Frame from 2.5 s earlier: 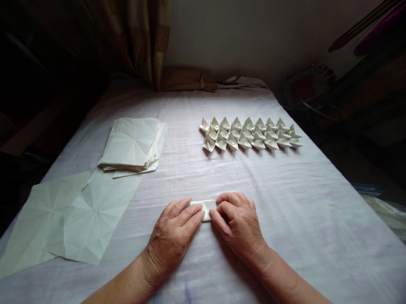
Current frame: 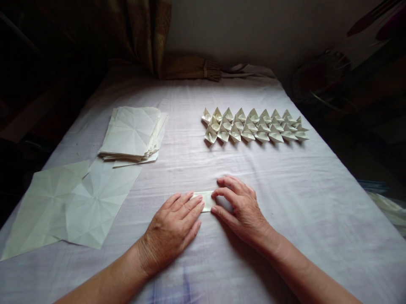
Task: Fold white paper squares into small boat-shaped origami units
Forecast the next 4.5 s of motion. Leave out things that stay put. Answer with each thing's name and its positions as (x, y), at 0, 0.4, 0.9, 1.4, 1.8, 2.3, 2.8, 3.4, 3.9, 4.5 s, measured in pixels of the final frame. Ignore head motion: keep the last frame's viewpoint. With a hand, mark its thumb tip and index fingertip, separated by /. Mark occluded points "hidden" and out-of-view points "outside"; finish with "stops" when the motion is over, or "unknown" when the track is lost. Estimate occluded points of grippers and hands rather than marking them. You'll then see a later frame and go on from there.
small folded white paper: (203, 201) (205, 202) (203, 202) (203, 209) (202, 210) (202, 206) (200, 203) stops
left hand: (198, 220)/(207, 205) (198, 220)/(206, 204) (196, 214)/(203, 206) (193, 218)/(204, 218) (188, 220)/(205, 219) (195, 218)/(204, 218) (192, 206)/(194, 189) (193, 210)/(202, 203) stops
right hand: (215, 204)/(214, 198) (228, 204)/(217, 202) (213, 209)/(216, 207) (219, 212)/(216, 213) (222, 215)/(213, 213) (219, 213)/(216, 216) (214, 206)/(214, 211) (214, 205)/(212, 197) (214, 204)/(207, 199) (213, 207)/(206, 198)

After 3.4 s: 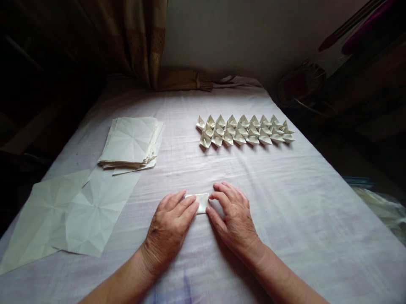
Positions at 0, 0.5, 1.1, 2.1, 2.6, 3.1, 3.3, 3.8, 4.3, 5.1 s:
small folded white paper: (197, 203) (197, 204) (198, 203) (198, 204) (197, 205) (197, 205) (197, 205) (197, 204) (199, 204) (192, 181)
left hand: (191, 212)/(199, 205) (193, 213)/(200, 204) (193, 212)/(200, 203) (189, 236)/(197, 215) (182, 235)/(190, 216) (185, 233)/(190, 218) (197, 231)/(196, 216) (188, 233)/(194, 214) (194, 212)/(192, 209) (185, 191)/(190, 184)
right hand: (212, 206)/(209, 198) (212, 205)/(204, 200) (210, 208)/(203, 200) (207, 216)/(202, 200) (203, 221)/(199, 201) (214, 230)/(203, 212) (214, 231)/(204, 212) (213, 230)/(203, 213) (212, 217)/(203, 212) (191, 207)/(188, 184)

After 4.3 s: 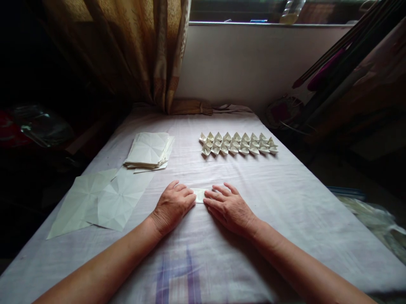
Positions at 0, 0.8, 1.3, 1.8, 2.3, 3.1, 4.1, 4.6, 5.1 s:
small folded white paper: (200, 195) (195, 179) stops
left hand: (196, 199)/(195, 200) (190, 185)/(194, 181) (191, 191)/(195, 186) (201, 197)/(201, 184) (199, 201)/(198, 185) (197, 197)/(197, 184) (197, 195)/(197, 184) (197, 195)/(199, 184) (195, 193)/(199, 187)
right hand: (210, 205)/(203, 203) (194, 198)/(192, 182) (199, 201)/(197, 181) (201, 199)/(199, 181) (202, 199)/(200, 181) (201, 199)/(200, 181) (200, 196)/(199, 179) (205, 188)/(203, 182) (207, 187)/(204, 183)

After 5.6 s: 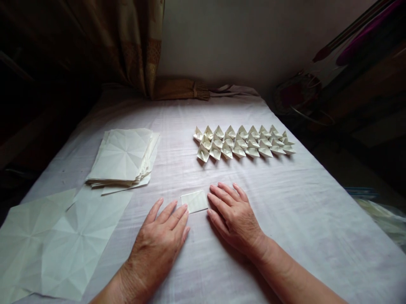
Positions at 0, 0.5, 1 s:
small folded white paper: (194, 202) (195, 204) (193, 211)
right hand: (211, 209)/(205, 199) (208, 217)/(203, 213) (208, 216)/(199, 212)

